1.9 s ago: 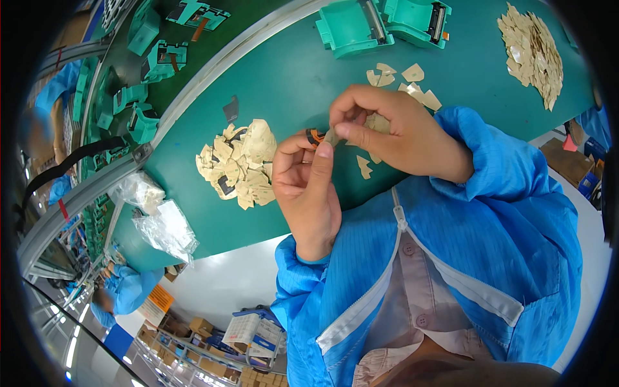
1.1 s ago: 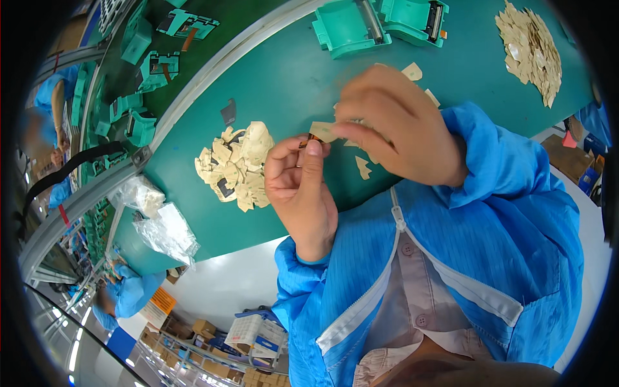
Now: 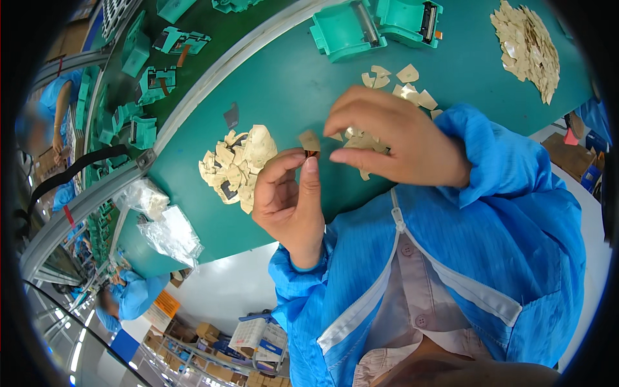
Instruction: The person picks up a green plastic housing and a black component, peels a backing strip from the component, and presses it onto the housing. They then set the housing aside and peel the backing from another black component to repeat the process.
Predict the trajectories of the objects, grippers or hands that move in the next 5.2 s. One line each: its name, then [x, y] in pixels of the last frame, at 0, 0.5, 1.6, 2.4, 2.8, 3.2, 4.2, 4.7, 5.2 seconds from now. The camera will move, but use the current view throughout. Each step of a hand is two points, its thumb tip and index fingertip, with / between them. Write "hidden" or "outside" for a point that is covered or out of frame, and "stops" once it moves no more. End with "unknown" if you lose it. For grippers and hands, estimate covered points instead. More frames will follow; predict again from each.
black adhesive pad: [310, 151] [312, 170] hidden [332, 75] [375, 169] [371, 164] [364, 162] [360, 191] [353, 200]
green plastic housing: hidden hidden outside [340, 185] [338, 182] [342, 180] [344, 177] [354, 189] [357, 192]
left hand: [311, 163]/[298, 156] [308, 170]/[297, 161] [292, 138]/[270, 119] [341, 172]/[333, 141] [350, 174]/[338, 147] [361, 178]/[345, 147] [355, 176]/[344, 149] [342, 201]/[331, 174] [335, 208]/[329, 179]
right hand: [343, 148]/[341, 131] [366, 108]/[356, 99] outside [366, 139]/[350, 76] [375, 157]/[387, 148] [375, 161]/[387, 151] [372, 163]/[389, 151] [361, 181]/[367, 178] [357, 192]/[365, 186]

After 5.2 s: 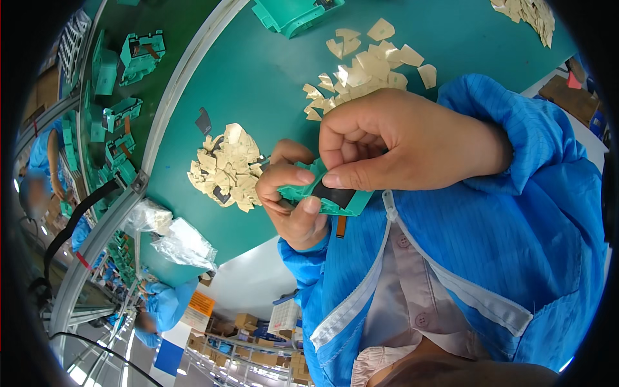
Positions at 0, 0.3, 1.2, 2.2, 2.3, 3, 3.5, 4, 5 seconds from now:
black adhesive pad: [334, 193] [334, 192] [332, 194] [268, 175] [199, 115] hidden hidden hidden hidden
green plastic housing: [327, 193] [328, 193] [324, 195] [277, 162] [209, 106] [150, 93] [122, 88] stops
black adhesive pad: hidden hidden hidden hidden [228, 156] [229, 147] [255, 144] [279, 143] [285, 134]
left hand: [316, 204]/[305, 173] [316, 206]/[306, 175] [319, 208]/[303, 180] [267, 199]/[220, 161] [237, 172]/[196, 163] [220, 146]/[211, 143] [255, 151]/[253, 136] [290, 146]/[270, 130] [283, 151]/[265, 138]
right hand: [334, 186]/[344, 175] [335, 185]/[344, 175] [338, 184]/[342, 176] [262, 172]/[280, 156] [181, 115]/[215, 91] [147, 74]/[129, 58] [291, 148]/[277, 135] [303, 140]/[297, 127] [296, 99]/[298, 99]

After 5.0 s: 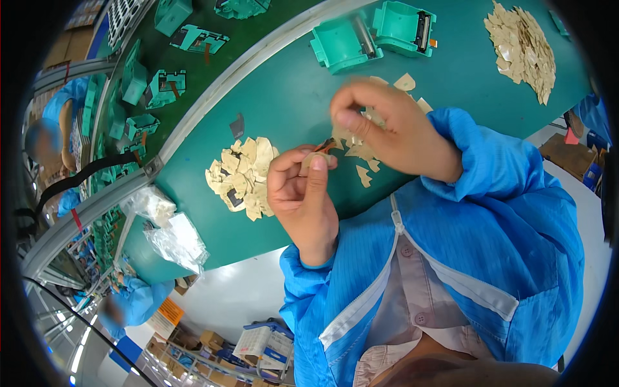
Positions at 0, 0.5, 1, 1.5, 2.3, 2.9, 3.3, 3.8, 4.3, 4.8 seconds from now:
black adhesive pad: [322, 149] [313, 135] [313, 149] [308, 146] [349, 180] [361, 185] [338, 144] [296, 76] [381, 173] [378, 161]
green plastic housing: hidden hidden hidden hidden hidden outside outside [334, 177] [345, 189] [349, 181]
beige backing paper piece: [311, 161] [316, 148] [331, 102] [322, 96] stops
left hand: [317, 162]/[303, 148] [309, 155]/[304, 135] [317, 162]/[308, 150] [313, 157]/[303, 149] [333, 188]/[341, 193] [328, 178]/[329, 177] [312, 145]/[297, 126] [333, 191]/[306, 139] [348, 176]/[337, 148] [364, 178]/[349, 146]
right hand: [340, 121]/[340, 122] [327, 146]/[326, 147] [342, 126]/[329, 113] [333, 152]/[333, 140] [366, 110]/[355, 105] [366, 179]/[365, 176] outside [356, 149]/[313, 85] [375, 163]/[392, 155] [381, 156]/[397, 153]

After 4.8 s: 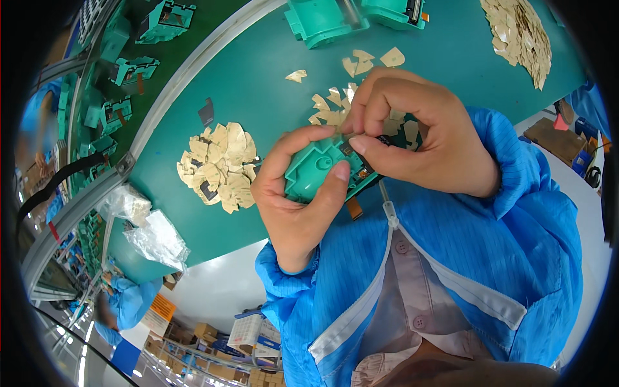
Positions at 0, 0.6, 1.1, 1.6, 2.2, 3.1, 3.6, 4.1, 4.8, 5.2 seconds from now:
black adhesive pad: [360, 147] [361, 147] [351, 176] [341, 185] [341, 186] [345, 187] [361, 176] [363, 169] [351, 179] [349, 179]
green plastic housing: [327, 171] [328, 168] [335, 181] [334, 186] [334, 187] [343, 186] [338, 174] [333, 168] [348, 177] [347, 177]
left hand: [345, 166]/[326, 129] [343, 160]/[327, 132] [333, 184]/[319, 155] [313, 203]/[301, 169] [310, 205]/[301, 172] [324, 200]/[314, 169] [333, 197]/[316, 165] [341, 187]/[313, 159] [328, 191]/[319, 155] [328, 191]/[319, 156]
right hand: [364, 141]/[383, 138] [363, 139]/[382, 136] [359, 168]/[363, 162] [350, 180]/[364, 170] [349, 182]/[365, 169] [358, 179]/[369, 172] [380, 178]/[396, 168] [374, 167]/[390, 156] [351, 169]/[364, 164] [348, 171]/[362, 163]

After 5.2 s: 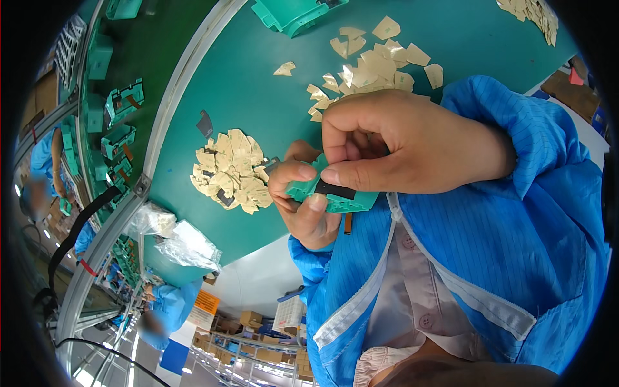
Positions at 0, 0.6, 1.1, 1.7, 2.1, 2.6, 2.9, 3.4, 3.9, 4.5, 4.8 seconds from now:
black adhesive pad: [336, 188] [330, 188] [327, 187] [271, 173] hidden hidden hidden hidden hidden hidden hidden
green plastic housing: [331, 189] [326, 190] [323, 190] [276, 169] [135, 65] [103, 133] stops
black adhesive pad: [205, 124] [205, 124] [205, 124] [205, 124] [205, 124] [203, 114] [251, 109] [336, 204] [281, 150] [290, 139] [293, 155]
left hand: [318, 200]/[305, 168] [313, 203]/[298, 170] [314, 203]/[299, 171] [264, 202]/[224, 151] [246, 152]/[218, 145] [218, 118]/[205, 121] [299, 125]/[252, 114] [334, 209]/[332, 203] [273, 158]/[272, 143] [303, 144]/[291, 133] [293, 158]/[282, 153]
right hand: [331, 182]/[346, 171] [335, 181]/[345, 173] [336, 181]/[348, 171] [256, 166]/[296, 166] [107, 82]/[122, 69] [130, 194]/[120, 150] [288, 106]/[255, 100] [326, 131]/[314, 123] [314, 156]/[301, 139] [315, 140]/[300, 129] [318, 99]/[324, 86]

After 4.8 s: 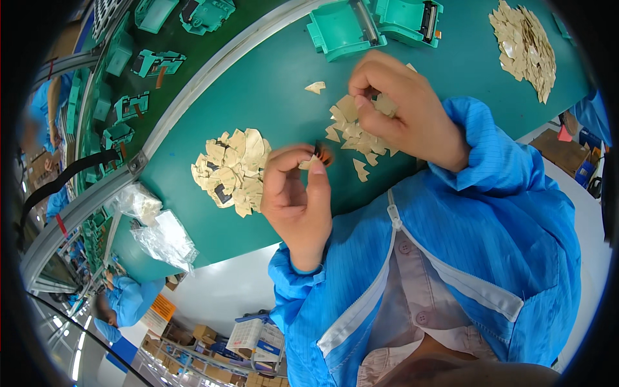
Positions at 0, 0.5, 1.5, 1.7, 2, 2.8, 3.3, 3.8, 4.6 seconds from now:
black adhesive pad: [321, 156] [338, 160] [336, 150] [340, 156] [343, 181] [293, 106] [242, 37] [371, 172] [370, 162]
green plastic housing: hidden hidden hidden hidden hidden outside [286, 134] [333, 185] [339, 186]
left hand: [317, 160]/[309, 152] [340, 164]/[314, 130] [329, 158]/[330, 150] [338, 166]/[329, 155] [338, 179]/[310, 141] [317, 153]/[320, 133] [300, 181]/[216, 133] [341, 178]/[332, 146] [354, 176]/[348, 149]
right hand: [353, 113]/[361, 103] [344, 154]/[324, 130] [349, 150]/[353, 145] [358, 121]/[362, 115] [362, 135]/[355, 126] [225, 1]/outside [289, 115]/[271, 34] [377, 157]/[388, 151] [381, 154]/[393, 147]

